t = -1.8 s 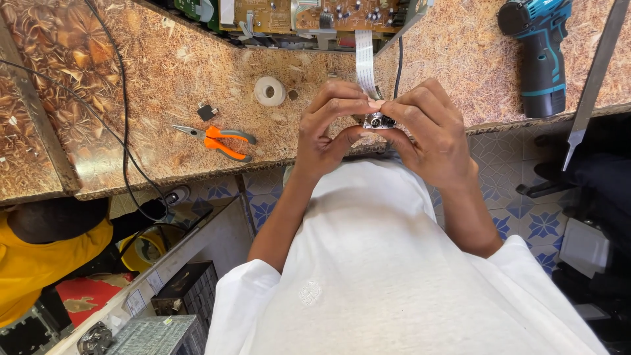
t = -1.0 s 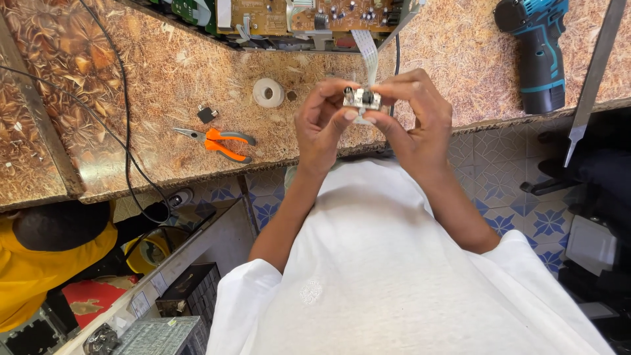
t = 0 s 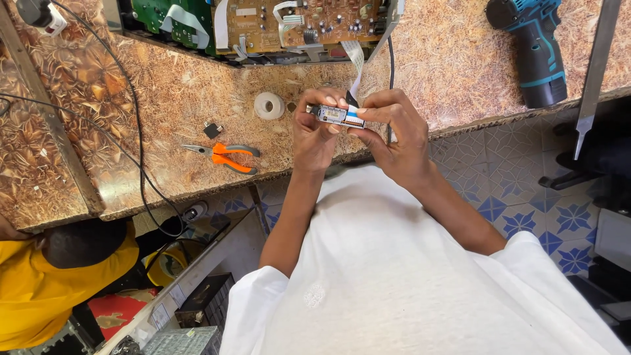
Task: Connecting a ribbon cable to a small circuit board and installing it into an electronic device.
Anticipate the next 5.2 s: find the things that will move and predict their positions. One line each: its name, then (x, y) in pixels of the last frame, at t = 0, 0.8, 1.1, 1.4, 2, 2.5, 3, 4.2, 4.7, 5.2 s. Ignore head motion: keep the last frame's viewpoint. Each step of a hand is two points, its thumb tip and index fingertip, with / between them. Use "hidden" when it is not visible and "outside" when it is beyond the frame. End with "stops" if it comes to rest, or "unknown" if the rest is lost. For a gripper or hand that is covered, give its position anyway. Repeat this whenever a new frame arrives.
small metal-cased circuit board module: (338, 115) (335, 101) (335, 101) (344, 102) (353, 99) (362, 109) (360, 113) (359, 107) (342, 112) (357, 120)
left hand: (339, 125)/(330, 104) (327, 106)/(328, 85) (325, 105)/(326, 91) (338, 102)/(331, 80) (346, 110)/(340, 77) (364, 121)/(356, 98) (362, 124)/(354, 105) (353, 119)/(336, 79) (350, 122)/(341, 93) (362, 128)/(361, 113)
right hand: (353, 128)/(359, 111) (336, 125)/(361, 126) (337, 126)/(360, 131) (356, 105)/(368, 130) (362, 115)/(384, 88) (368, 114)/(370, 89) (366, 119)/(365, 100) (363, 113)/(364, 94) (349, 128)/(353, 129) (380, 138)/(365, 93)

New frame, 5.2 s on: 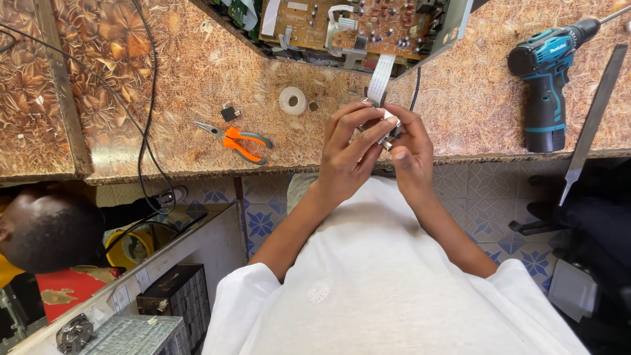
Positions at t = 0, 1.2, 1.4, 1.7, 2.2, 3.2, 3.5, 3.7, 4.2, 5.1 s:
small metal-cased circuit board module: (386, 128) (387, 129) (394, 125) (390, 117) (364, 89) (405, 19) (413, 38) (410, 43) (400, 41) (394, 27)
left hand: (390, 136)/(396, 121) (378, 136)/(365, 103) (384, 137)/(374, 100) (384, 133)/(384, 104) (348, 109)/(351, 80) (392, 44)/(394, 17) (392, 57)/(404, 48) (390, 66)/(397, 41) (402, 49)/(413, 19) (395, 15)/outside
right hand: (405, 149)/(394, 106) (391, 139)/(384, 146) (401, 132)/(395, 149) (396, 133)/(393, 138) (391, 128)/(388, 145) (413, 112)/(404, 120) (426, 78)/(406, 53) (427, 70)/(404, 61) (399, 76)/(404, 50) (399, 88)/(433, 75)

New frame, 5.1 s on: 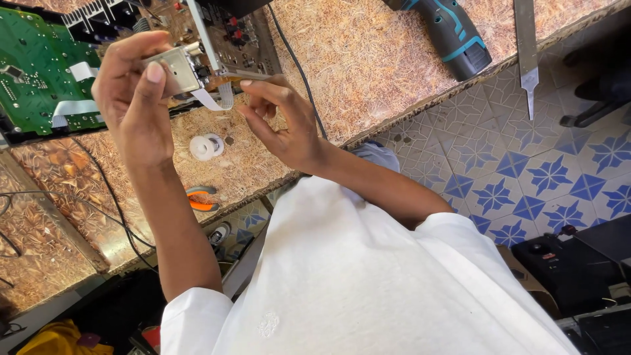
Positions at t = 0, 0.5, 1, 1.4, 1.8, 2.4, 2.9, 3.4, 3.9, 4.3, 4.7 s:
small metal-cased circuit board module: (175, 71) (186, 86) (183, 87) (181, 93) (180, 97) (176, 91) (191, 81) (188, 67) stops
left hand: (159, 65)/(159, 40) (173, 63)/(203, 43) (138, 100)/(186, 67) (184, 114)/(173, 73) (173, 121)/(167, 82) (178, 108)/(163, 76) (198, 92)/(184, 67) (201, 75)/(186, 54) stops
right hand: (243, 108)/(247, 89) (217, 92)/(214, 83) (206, 90)/(203, 64) (206, 103)/(202, 72) (194, 108)/(200, 73) (216, 90)/(199, 68) (312, 98)/(307, 85) (356, 94)/(353, 85) stops

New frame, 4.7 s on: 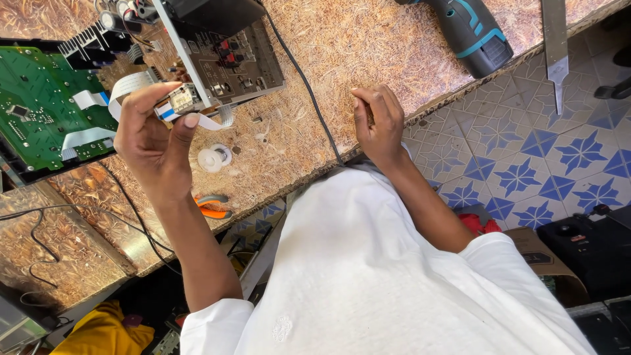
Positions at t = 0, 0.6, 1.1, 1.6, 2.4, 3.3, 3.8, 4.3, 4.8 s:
left hand: (196, 110)/(169, 89) (190, 108)/(171, 80) (210, 103)/(187, 74) (224, 106)/(199, 82) (217, 105)/(195, 88) (218, 107)/(198, 88) (222, 103)/(198, 81) (215, 101)/(197, 86) (221, 107)/(198, 93)
right hand: (358, 98)/(353, 91) (359, 94)/(351, 89) (355, 95)/(349, 91) (260, 113)/(257, 87) (248, 100)/(245, 76) (255, 110)/(257, 79) (254, 113)/(257, 79) (254, 113)/(257, 81) (254, 111)/(259, 86)

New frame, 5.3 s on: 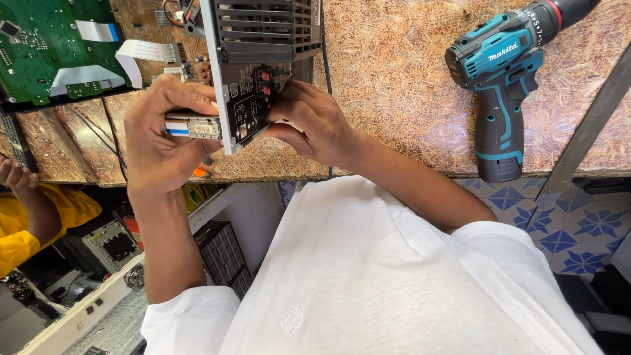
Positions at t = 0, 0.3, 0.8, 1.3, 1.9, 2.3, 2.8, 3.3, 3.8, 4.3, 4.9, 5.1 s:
left hand: (217, 137)/(208, 111) (226, 133)/(209, 110) (226, 135)/(207, 112) (225, 134)/(207, 120) (226, 138)/(207, 122) (223, 134)/(203, 109) (235, 141)/(213, 117) (228, 133)/(206, 111) (231, 128)/(209, 107) (228, 136)/(212, 114) (223, 134)/(211, 109) (224, 128)/(211, 115)

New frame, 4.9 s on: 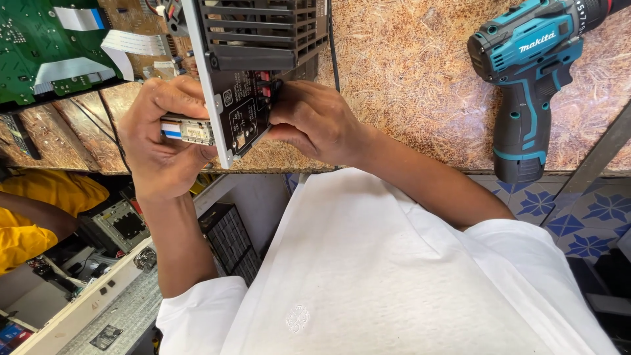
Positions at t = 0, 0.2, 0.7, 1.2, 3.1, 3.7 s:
small metal-cased circuit board module: (187, 130) (190, 137) (188, 135) (190, 132) (167, 160) (137, 176)
open electronic device chassis with circuit boards: (142, 35) (142, 35) (142, 35) (142, 35) (134, 105) (172, 165)
left hand: (219, 145)/(205, 116) (221, 134)/(205, 122) (211, 138)/(205, 120) (223, 141)/(206, 117) (184, 170)/(162, 142) (106, 171)/(142, 164)
right hand: (263, 134)/(272, 118) (263, 133)/(272, 117) (264, 135)/(271, 119) (262, 134)/(273, 121) (230, 68)/(263, 60) (258, 269)/(276, 247)

